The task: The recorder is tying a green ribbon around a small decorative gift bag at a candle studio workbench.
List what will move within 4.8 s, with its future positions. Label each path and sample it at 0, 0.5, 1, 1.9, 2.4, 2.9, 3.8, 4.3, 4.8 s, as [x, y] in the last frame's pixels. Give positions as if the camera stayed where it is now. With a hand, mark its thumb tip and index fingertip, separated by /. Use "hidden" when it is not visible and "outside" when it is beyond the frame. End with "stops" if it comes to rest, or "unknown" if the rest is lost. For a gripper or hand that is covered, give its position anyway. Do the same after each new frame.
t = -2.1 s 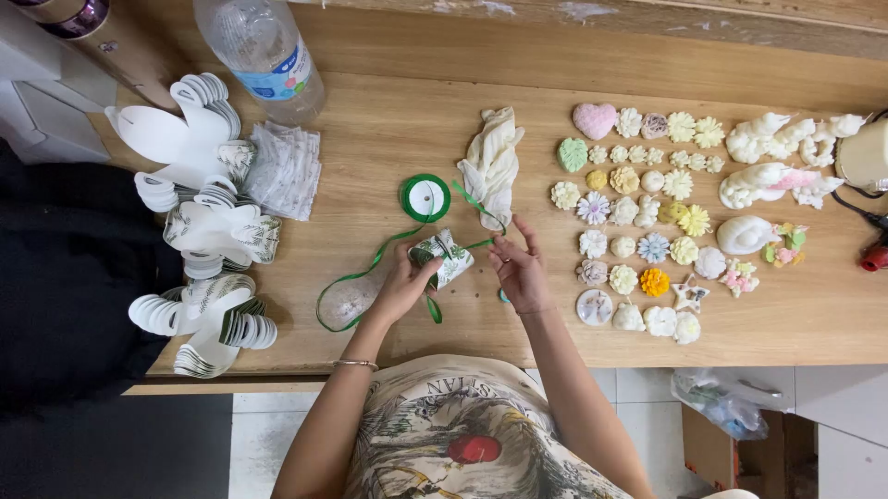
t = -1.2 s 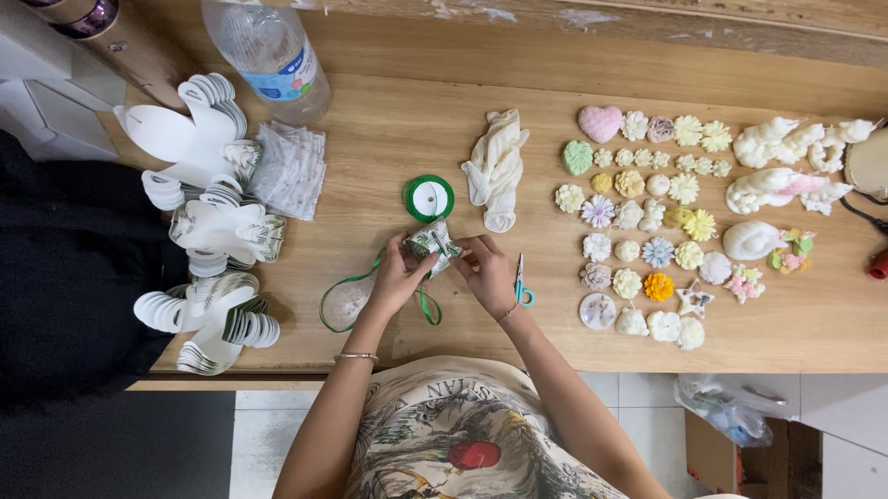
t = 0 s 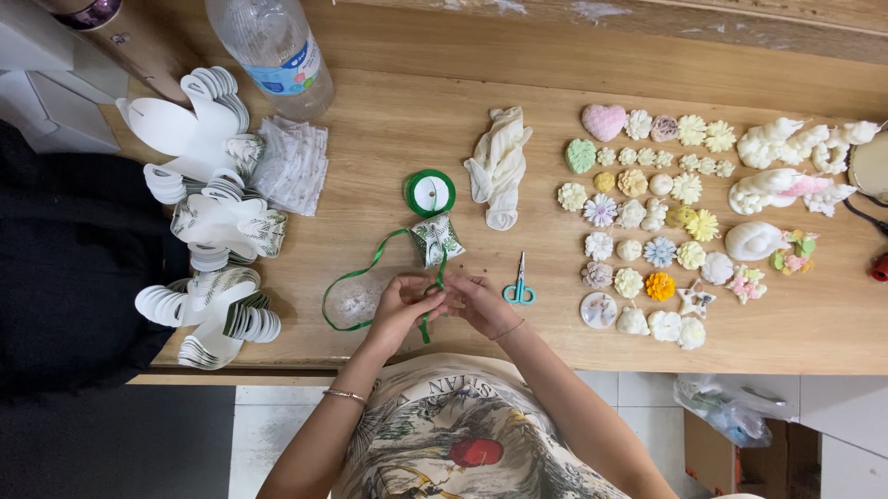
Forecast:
small green and white gift box: [437, 240] [437, 240] [437, 240] [437, 240] [437, 240] [437, 240] [438, 260] [444, 256] [451, 264]
green satin ribbon: [437, 281] [440, 284] [438, 286] [431, 288] [433, 283] [445, 281] [449, 287] [451, 288] [454, 293]
left hand: [438, 295]/[423, 282] [448, 282]/[453, 281] [445, 268]/[446, 274] [436, 279]/[443, 277] [437, 281]/[443, 278] [438, 289]/[443, 285] [429, 284]/[434, 281] [435, 287]/[438, 282] [436, 291]/[442, 289]
right hand: [450, 276]/[438, 282] [450, 290]/[442, 288] [451, 295]/[448, 291] [443, 284]/[444, 275] [433, 313]/[427, 303] [447, 278]/[450, 274] [467, 283]/[463, 276] [462, 284]/[456, 284] [464, 294]/[462, 290]

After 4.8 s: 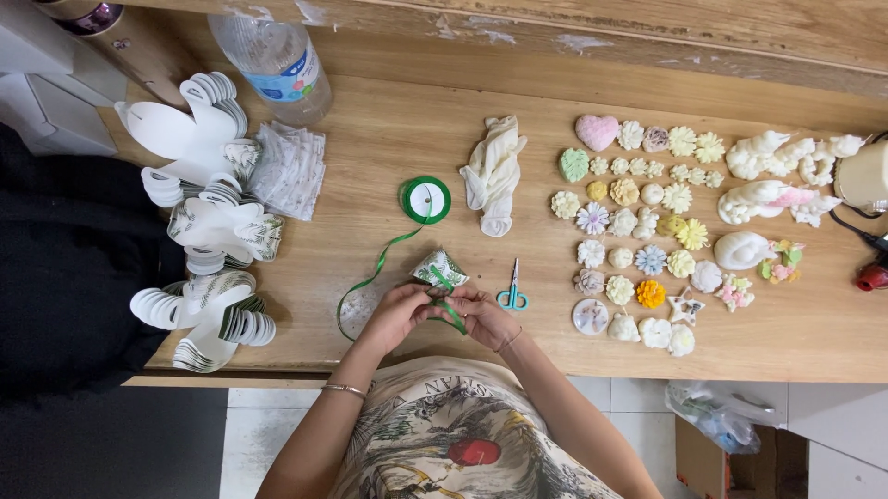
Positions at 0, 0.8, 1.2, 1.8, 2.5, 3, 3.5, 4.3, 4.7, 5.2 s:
green satin ribbon: [444, 298] [449, 293] [449, 293] [453, 289] [455, 285] [455, 288] [457, 283] [450, 283] [435, 271] [441, 289]
left hand: [426, 296]/[433, 295] [440, 294]/[443, 302] [445, 313]/[444, 306] [454, 297]/[461, 302] [458, 305]/[455, 304] [450, 307]/[441, 302] [448, 299]/[440, 291] [440, 285]/[430, 281] [422, 275]/[411, 271] [430, 309]/[433, 312]
right hand: [454, 299]/[452, 295] [458, 298]/[457, 284] [464, 297]/[462, 292] [464, 295]/[466, 300] [465, 298]/[465, 296] [506, 276]/[499, 277] [487, 288]/[504, 257] [466, 288]/[468, 284] [462, 281]/[466, 274] [467, 311]/[464, 305]

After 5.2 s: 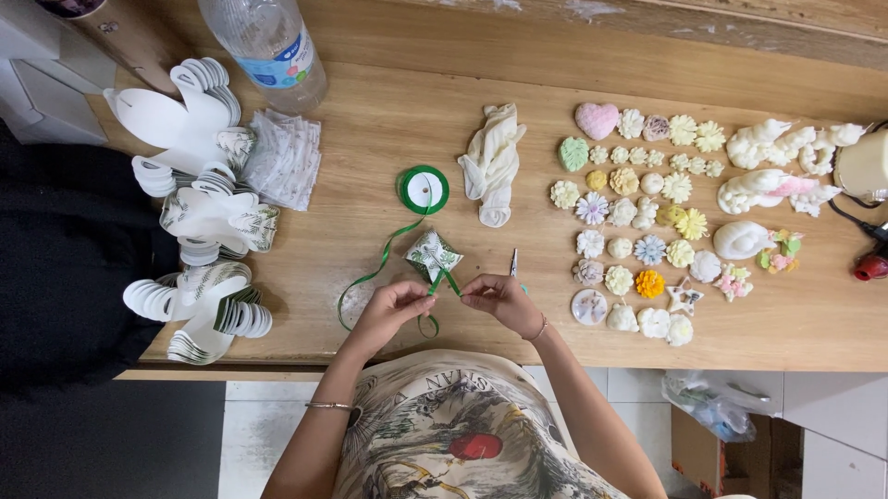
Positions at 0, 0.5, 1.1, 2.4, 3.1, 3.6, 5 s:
small green and white gift box: [433, 255] [434, 265] stops
green satin ribbon: [441, 280] [437, 293] [435, 297] [441, 292] [436, 286] [444, 282] [442, 279]
left hand: [430, 300]/[433, 303] [433, 302]/[436, 294] [434, 312]/[425, 303] [434, 304]/[426, 302] [433, 297]/[424, 293] [433, 290]/[434, 284] [428, 283]/[419, 279]
right hand: [467, 301]/[464, 296] [448, 295]/[446, 294] [446, 300]/[439, 293] [444, 306]/[455, 284] [444, 302]/[437, 290] [453, 286]/[467, 263] [468, 283]/[468, 276]

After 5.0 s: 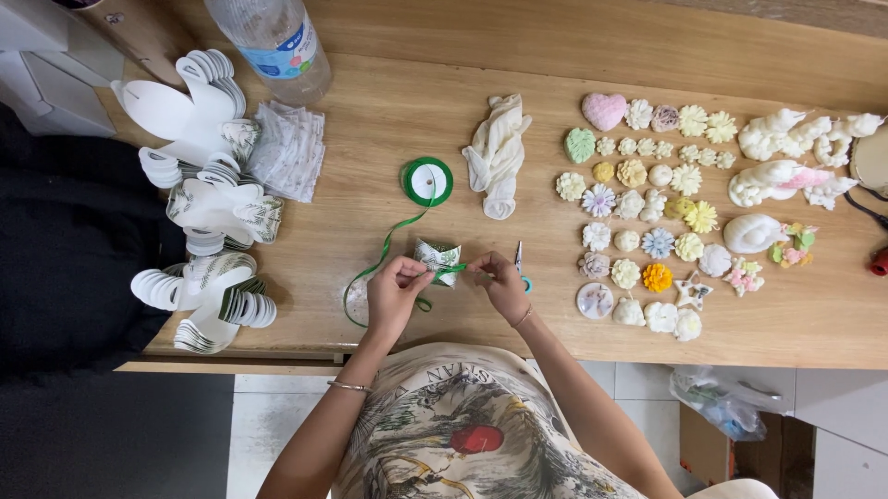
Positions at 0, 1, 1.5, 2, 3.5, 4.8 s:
small green and white gift box: [438, 261] [433, 252] [437, 249] [437, 246] [418, 231] [429, 256]
green satin ribbon: [447, 270] [440, 259] [439, 269] [437, 265] [423, 222] [447, 244]
left hand: [432, 274]/[423, 270] [438, 277]/[414, 252] [439, 278]/[414, 257] [445, 284]/[420, 256] [409, 230]/[407, 206] [434, 255]/[426, 229]
right hand: [473, 275]/[473, 268] [469, 264]/[467, 230] [458, 269]/[458, 266] [453, 278]/[450, 276] [441, 228]/[437, 207] [465, 234]/[463, 231]

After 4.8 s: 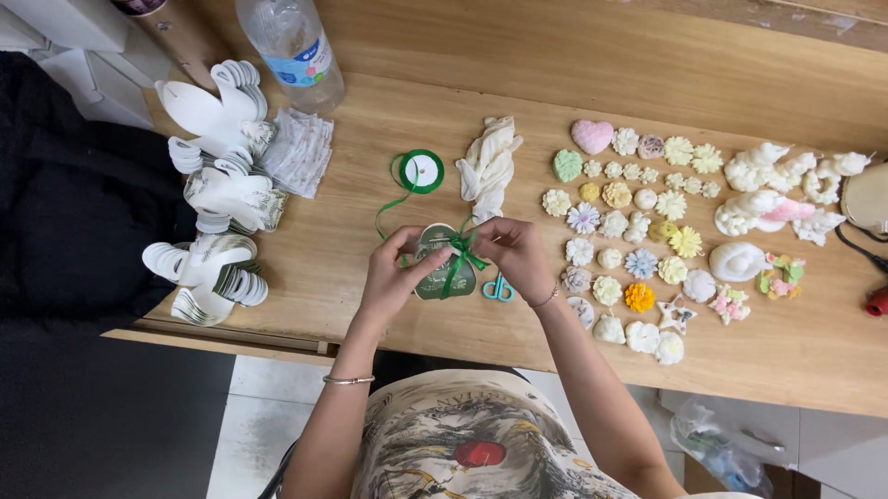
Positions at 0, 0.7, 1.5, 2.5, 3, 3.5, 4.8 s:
small green and white gift box: [444, 263] [438, 253] [424, 221] [462, 239] [457, 225] [456, 227] [448, 231]
green satin ribbon: [459, 251] [458, 237] [452, 208] [474, 236] [465, 212] [468, 217] [458, 237]
left hand: [449, 258]/[440, 239] [441, 247]/[430, 222] [431, 220]/[418, 181] [470, 240]/[458, 201] [487, 242]/[444, 183] [483, 238]/[427, 175] [474, 250]/[435, 192]
right hand: [474, 243]/[472, 241] [477, 234]/[473, 220] [484, 260]/[474, 247] [475, 224]/[474, 212] [501, 200]/[488, 189] [500, 217]/[495, 198] [483, 250]/[479, 240]

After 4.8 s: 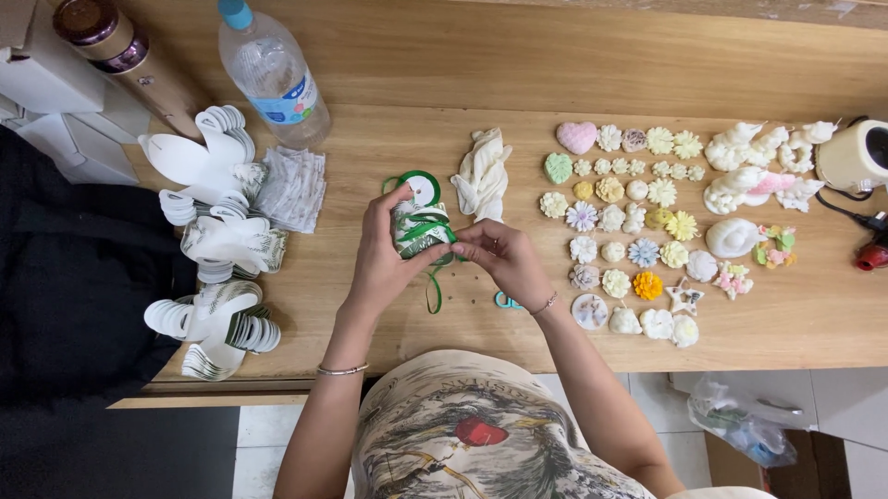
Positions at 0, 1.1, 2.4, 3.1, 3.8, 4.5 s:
small green and white gift box: [420, 229] [434, 237] [419, 239] [416, 227] [400, 222] [392, 222]
green satin ribbon: [433, 236] [446, 237] [433, 222] [426, 201] [415, 202] [415, 207]
small teal-handled scissors: [505, 298] [505, 298] [505, 298] [505, 298] [509, 295] [475, 294]
left hand: [449, 249]/[406, 187] [463, 253]/[425, 200] [437, 248]/[407, 204] [417, 271]/[386, 204] [393, 265]/[367, 195] [378, 256]/[365, 182]
right hand: [460, 250]/[456, 240] [483, 235]/[477, 237] [479, 258]/[475, 241] [495, 261]/[495, 248] [514, 309]/[526, 302] [476, 307]/[490, 276]

